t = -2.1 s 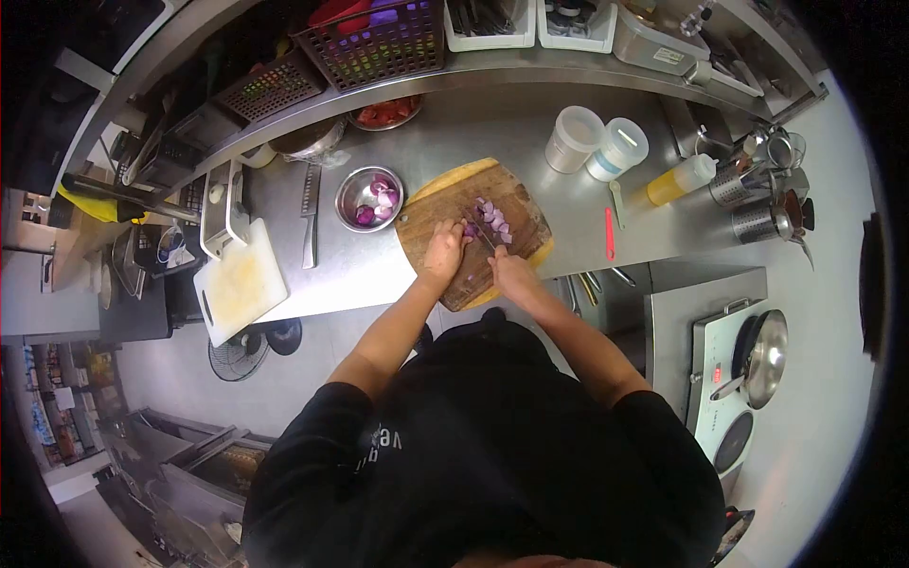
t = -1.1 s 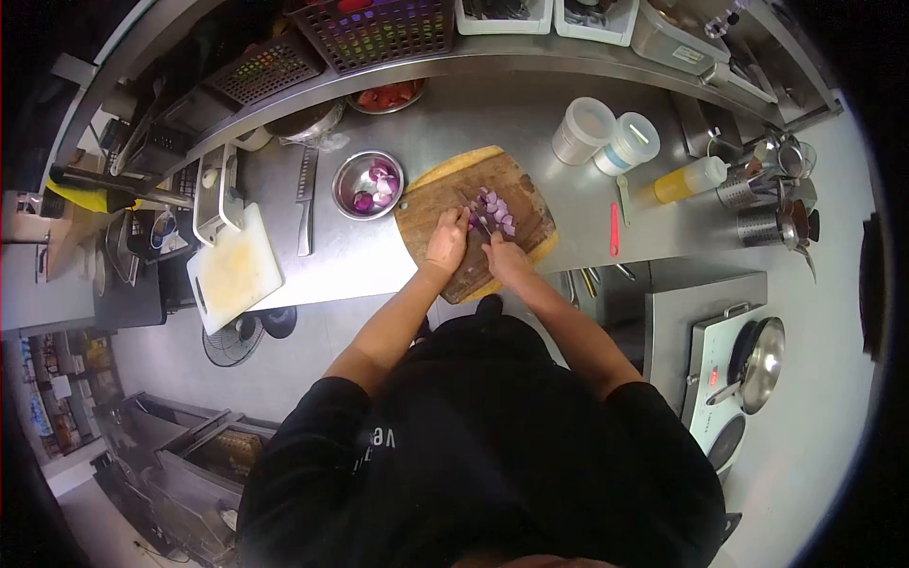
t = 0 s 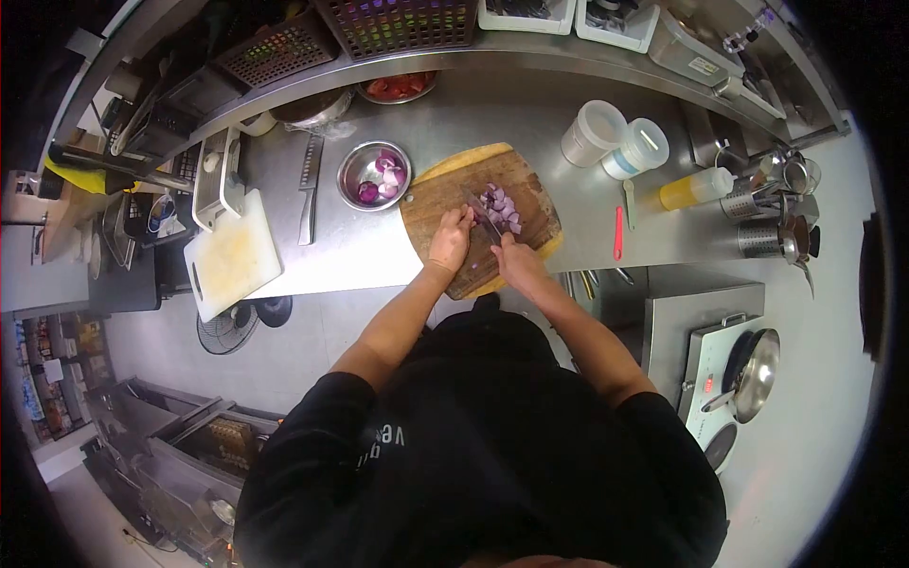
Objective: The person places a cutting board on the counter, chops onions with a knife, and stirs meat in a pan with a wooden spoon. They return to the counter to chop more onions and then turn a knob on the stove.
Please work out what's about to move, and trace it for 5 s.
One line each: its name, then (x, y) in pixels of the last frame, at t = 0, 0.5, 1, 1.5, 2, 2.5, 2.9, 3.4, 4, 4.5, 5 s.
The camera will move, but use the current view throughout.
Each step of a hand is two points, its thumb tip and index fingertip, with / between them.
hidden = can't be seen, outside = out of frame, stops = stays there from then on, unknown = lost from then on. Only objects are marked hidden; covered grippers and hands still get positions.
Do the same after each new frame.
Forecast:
chef's knife with gray handle: (490, 229) (495, 222) (495, 223) (487, 222) (481, 227) (476, 259) (496, 214) (524, 229) (494, 228) (493, 216) (502, 231)
left hand: (470, 222)/(471, 206) (473, 216)/(475, 203) (474, 215)/(474, 202) (469, 215)/(469, 214) (467, 222)/(465, 222) (429, 216)/(427, 209) (449, 213)/(452, 205) (464, 225)/(494, 198) (397, 175)/(400, 163) (461, 227)/(457, 226) (449, 210)/(450, 205)
right hand: (494, 243)/(506, 242) (500, 235)/(512, 234) (496, 236)/(507, 235) (492, 235)/(501, 235) (485, 244)/(497, 244) (496, 279)/(508, 275) (511, 228)/(521, 222) (548, 247)/(560, 234) (505, 251)/(512, 246) (498, 236)/(506, 228) (598, 332)/(598, 326)

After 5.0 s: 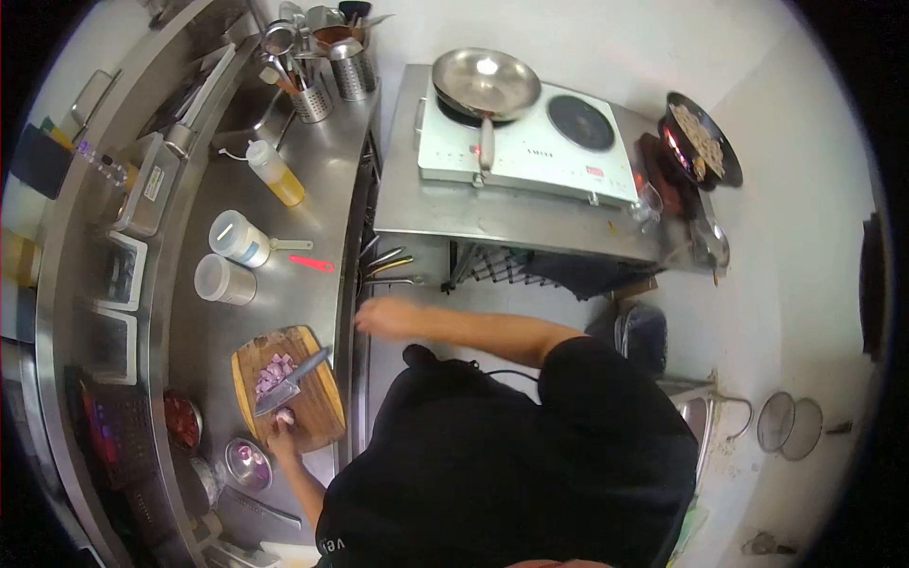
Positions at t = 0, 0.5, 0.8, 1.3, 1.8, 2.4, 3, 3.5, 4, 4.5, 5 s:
wooden spatula: hidden hidden hidden (718, 251) (750, 182) (748, 160) (754, 147) (737, 130) (748, 146) (744, 145) (737, 137)
left hand: (280, 415)/(278, 411) (289, 393)/(260, 401) (390, 343)/(359, 334) (688, 206)/(683, 182) (698, 156)/(704, 171) stops
right hand: (363, 326)/(362, 321) (614, 311)/(615, 303) (730, 284)/(734, 275) (718, 263)/(715, 267) (767, 192)/(767, 193) (766, 163)/(769, 165) (770, 149)/(771, 152) (750, 132)/(753, 134) (763, 153)/(767, 156) (762, 149)/(762, 150) (754, 142)/(757, 141)

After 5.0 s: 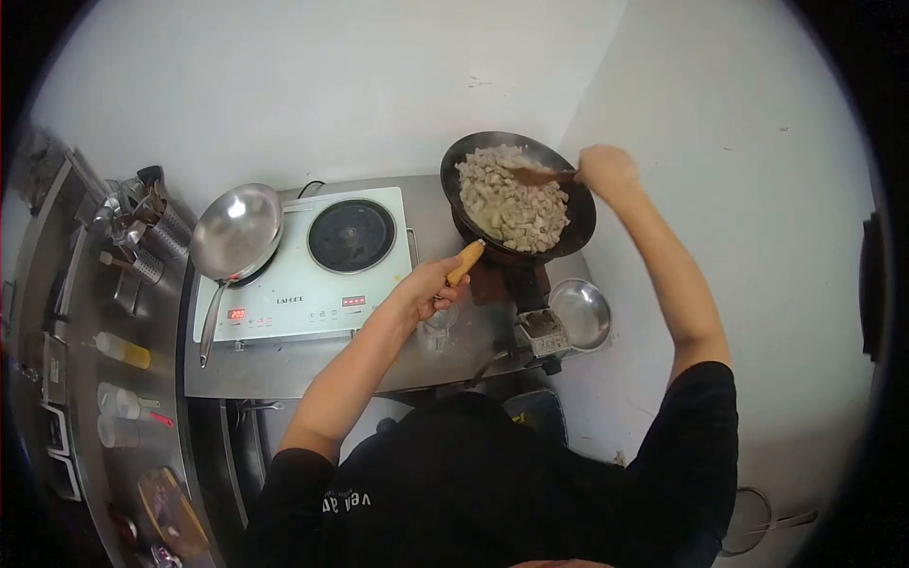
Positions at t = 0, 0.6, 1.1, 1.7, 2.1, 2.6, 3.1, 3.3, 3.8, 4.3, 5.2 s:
chef's knife with gray handle: (169, 503) (169, 503) (169, 503) (169, 503) (169, 503) (169, 503) (169, 503) (169, 503) (170, 509) (165, 519) (177, 523)
wooden spatula: (548, 176) (585, 204) (568, 240) (569, 208) (640, 285) hidden hidden hidden hidden hidden hidden
left hand: (456, 254)/(465, 265) (458, 254)/(464, 269) (452, 249)/(453, 263) (451, 252)/(457, 263) (398, 277)/(424, 286) (276, 394)/(287, 384) unknown
right hand: (584, 170)/(590, 166) (598, 200)/(610, 197) (593, 230)/(597, 228) (595, 208)/(603, 208) (658, 307)/(655, 324) (568, 330)/(567, 334) unknown

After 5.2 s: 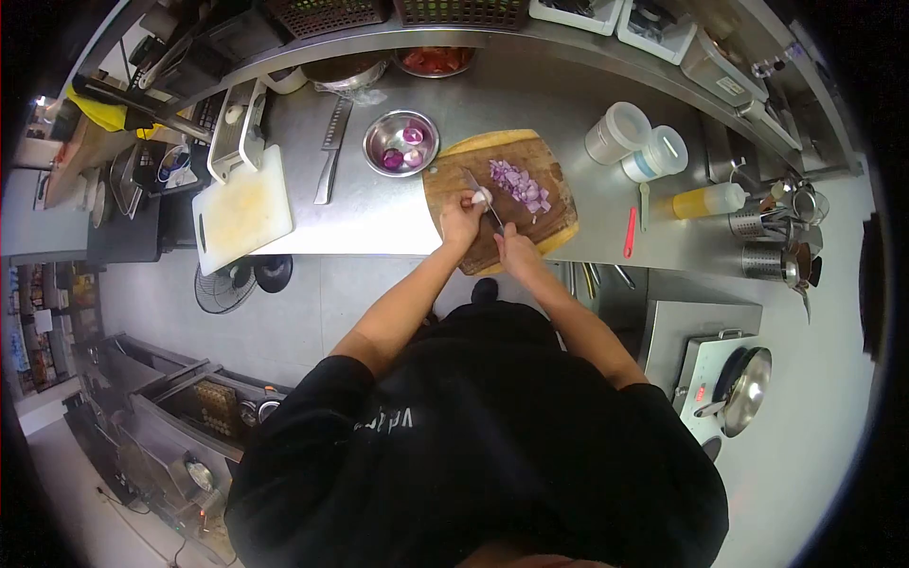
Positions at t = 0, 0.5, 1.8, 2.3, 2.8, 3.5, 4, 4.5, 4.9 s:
chef's knife with gray handle: (489, 207) (534, 198) (516, 218) (514, 214) (520, 221) (510, 224) (524, 219) (515, 226) (513, 223)
peeled red onion piece: (481, 197) (444, 183) stops
left hand: (481, 200)/(474, 196) (500, 198)/(492, 182) (488, 196)/(488, 191) (486, 197)/(487, 193) stops
right hand: (497, 230)/(509, 232) (543, 219)/(553, 223) (527, 237)/(538, 238) (525, 237)/(536, 237) (530, 240)/(541, 241) (520, 241)/(532, 243) (534, 238)/(545, 240) (525, 245)/(538, 247) (519, 241)/(531, 246)

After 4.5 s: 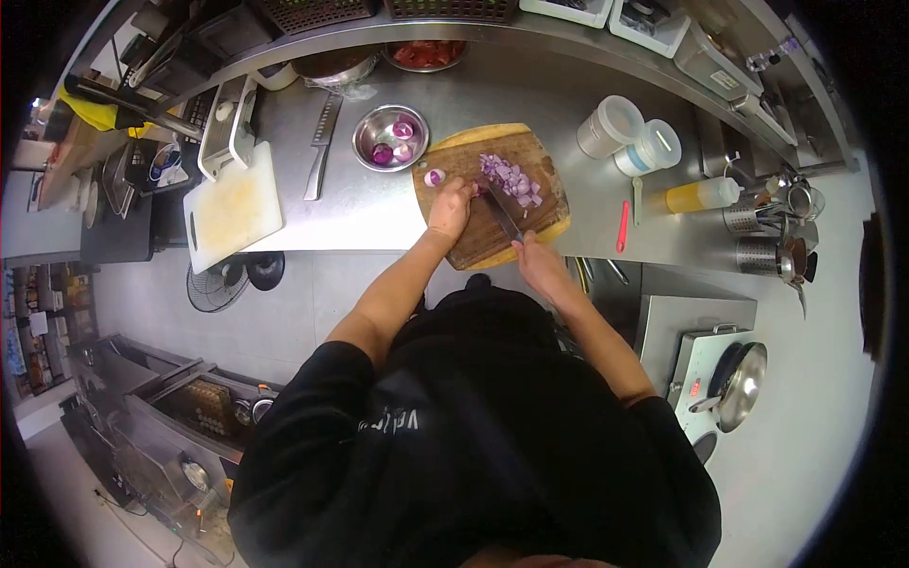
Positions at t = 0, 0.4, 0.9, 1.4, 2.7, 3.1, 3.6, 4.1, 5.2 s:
chef's knife with gray handle: (506, 220) (504, 217) (495, 221) (496, 224) (495, 206) (502, 209) (502, 208) (490, 208) (493, 209)
right hand: (516, 239)/(529, 241) (510, 235)/(522, 240) (505, 238)/(517, 242) (501, 242)/(513, 246) (499, 220)/(511, 223) (501, 224)/(514, 228) (504, 227)/(518, 231) (492, 226)/(506, 229) (497, 221)/(508, 227)

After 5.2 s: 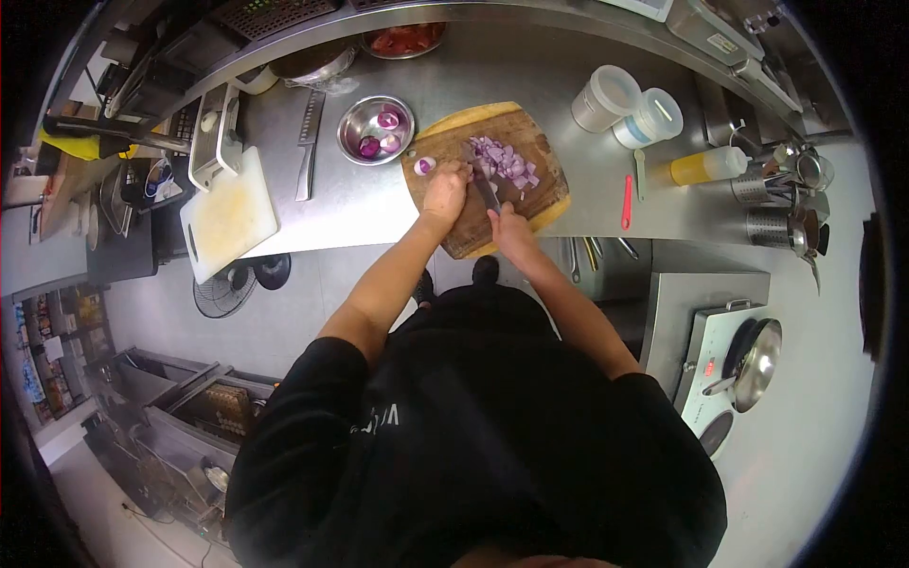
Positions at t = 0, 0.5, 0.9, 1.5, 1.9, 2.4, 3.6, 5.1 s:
peeled red onion piece: (425, 166) (425, 166) (425, 166) (425, 166) (444, 174) (462, 177) stops
left hand: (467, 175)/(468, 164) (466, 177)/(467, 163) (472, 175)/(472, 167) (456, 167)/(459, 160) (436, 174)/(441, 159) (453, 179)/(459, 167) (454, 173)/(453, 175) (446, 178)/(450, 174)
right hand: (492, 206)/(505, 211) (499, 205)/(512, 213) (493, 202)/(506, 206) (511, 214)/(523, 219) (504, 212)/(517, 214) (503, 224)/(516, 224) (501, 222)/(517, 223) (492, 226)/(509, 229)

